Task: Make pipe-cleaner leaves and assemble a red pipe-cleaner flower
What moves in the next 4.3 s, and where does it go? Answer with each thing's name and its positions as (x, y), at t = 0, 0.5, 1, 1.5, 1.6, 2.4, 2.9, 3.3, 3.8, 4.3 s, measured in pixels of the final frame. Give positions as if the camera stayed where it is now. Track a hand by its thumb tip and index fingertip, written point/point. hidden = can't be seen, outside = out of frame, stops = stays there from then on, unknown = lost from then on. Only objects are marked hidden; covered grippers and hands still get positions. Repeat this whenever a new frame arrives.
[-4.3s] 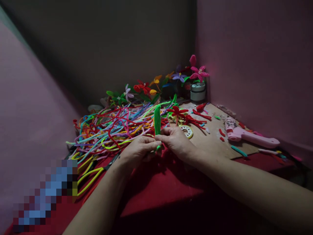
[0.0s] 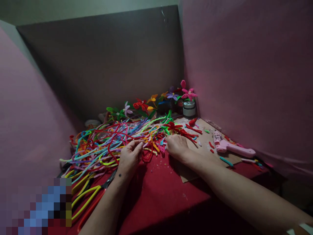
pair of long green pipe cleaners: hidden hidden hidden hidden hidden hidden (170, 109) (172, 113) (171, 57) (154, 115)
left hand: (145, 143)/(144, 144) (142, 143)/(142, 143) (158, 153)/(161, 153) (154, 158)/(160, 157) (155, 159)/(160, 159) (164, 130)/(165, 132) (171, 110)/(169, 112) (169, 116)/(167, 116) (169, 115)/(167, 114) (155, 113)/(157, 111)

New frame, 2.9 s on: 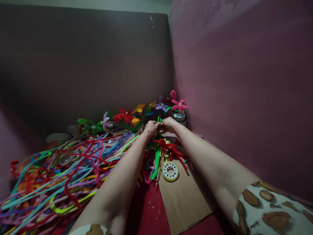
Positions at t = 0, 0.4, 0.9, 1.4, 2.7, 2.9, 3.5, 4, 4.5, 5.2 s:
pair of long green pipe cleaners: (159, 122) (161, 127) (158, 67) (135, 140) (132, 162) (161, 148) (134, 167) (135, 176) (131, 191) (134, 179)
left hand: (160, 123)/(159, 125) (158, 130)/(156, 129) (159, 128)/(156, 127) (135, 142)/(140, 136) (108, 166)/(105, 163) (80, 166)/(74, 167) (130, 170)/(129, 169) (125, 178)/(125, 176) (117, 169)/(122, 157) (108, 161)/(113, 162)
right hand: (157, 125)/(158, 125) (162, 117)/(162, 116) (194, 33)/(191, 30) (180, 116)/(180, 116) (153, 156)/(155, 153) (164, 146)/(166, 144) (144, 159)/(148, 155) (146, 165)/(145, 159) (135, 188)/(131, 183) (138, 178)/(133, 175)

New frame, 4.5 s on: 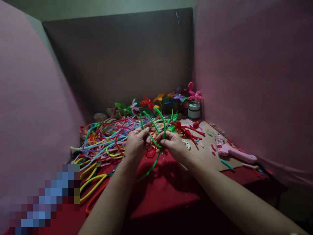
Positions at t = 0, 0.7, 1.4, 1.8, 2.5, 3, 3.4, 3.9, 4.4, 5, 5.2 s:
pair of long green pipe cleaners: (158, 144) (160, 139) (164, 134) (164, 133) (167, 137) (169, 136) (165, 136) (157, 135) (136, 126) (148, 138) (145, 141)
left hand: (151, 129)/(152, 124) (144, 125)/(147, 126) (144, 132)/(147, 131) (146, 133)/(151, 132) (151, 136)/(155, 134) (151, 140)/(153, 136) (147, 141)/(148, 138) (131, 132)/(132, 132) (107, 107)/(114, 110) (135, 110)/(137, 116) (135, 113)/(137, 116)
right hand: (161, 142)/(158, 139) (163, 138)/(159, 136) (167, 140)/(166, 128) (168, 130)/(168, 123) (184, 116)/(177, 118) (194, 110)/(182, 113) (202, 108)/(189, 120) (202, 121)/(199, 134) (214, 129)/(217, 142) (152, 141)/(150, 144) (147, 144)/(151, 154)

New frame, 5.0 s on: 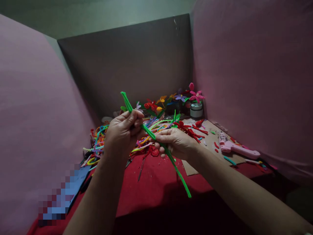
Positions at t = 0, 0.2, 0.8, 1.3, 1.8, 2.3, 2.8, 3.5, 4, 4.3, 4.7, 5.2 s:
pair of long green pipe cleaners: (152, 136) (149, 139) (152, 132) (153, 136) (150, 141) (148, 142) (149, 141) (157, 142) (159, 139) (161, 138) (163, 137) (157, 138)
left hand: (139, 112)/(142, 117) (140, 114)/(141, 117) (156, 131)/(153, 135) (154, 131)/(151, 134) (148, 130)/(146, 133) (143, 129)/(143, 132) (149, 132)/(148, 135) (160, 137)/(155, 141) unknown
right hand: (155, 138)/(154, 141) (151, 142)/(155, 151) (154, 135)/(156, 141) (156, 143)/(154, 142) (156, 152)/(158, 157) (156, 155)/(158, 160) (152, 149)/(152, 146) (157, 144)/(158, 144) unknown

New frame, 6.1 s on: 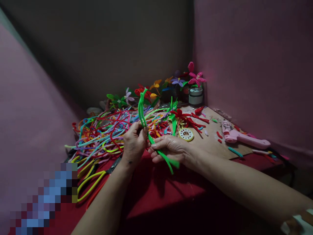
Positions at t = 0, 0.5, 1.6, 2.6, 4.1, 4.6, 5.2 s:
pair of long green pipe cleaners: (148, 133) (136, 131) (154, 133) (156, 135) (153, 135) (154, 135) (154, 131)
left hand: (148, 129)/(147, 132) (136, 125)/(134, 129) (155, 131)/(152, 137) (153, 135)/(154, 127) (136, 129)/(138, 132) (149, 136)/(152, 136) (156, 132)/(154, 135)
right hand: (153, 148)/(150, 146) (150, 159)/(144, 155) (156, 137)/(155, 141) (157, 137)/(159, 140) (156, 135)/(158, 142) (156, 136)/(161, 138) (158, 137)/(160, 143)

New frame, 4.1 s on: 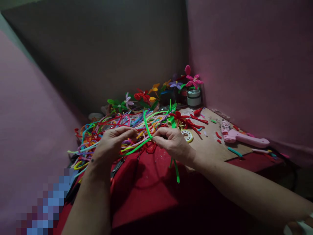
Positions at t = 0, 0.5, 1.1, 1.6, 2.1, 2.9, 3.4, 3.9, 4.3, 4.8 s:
pair of long green pipe cleaners: (151, 138) (152, 138) (153, 134) (152, 137) (145, 136) (146, 141) (147, 148) (154, 149) (150, 146) (149, 142)
left hand: (135, 133)/(137, 135) (148, 139)/(151, 139) (154, 135)/(153, 138) (150, 135)/(148, 138) (142, 134)/(140, 139) (145, 138)/(141, 144) (143, 144)/(139, 151) (150, 143)/(146, 151) (146, 139)/(143, 145) (143, 137)/(140, 142)
right hand: (155, 138)/(157, 145) (154, 139)/(159, 141) (157, 139)/(159, 146) (153, 140)/(155, 148) (152, 144)/(152, 149) (151, 147)/(151, 153) (157, 157)/(162, 159) (154, 144)/(151, 150) (150, 148)/(153, 158) (151, 146)/(154, 153)

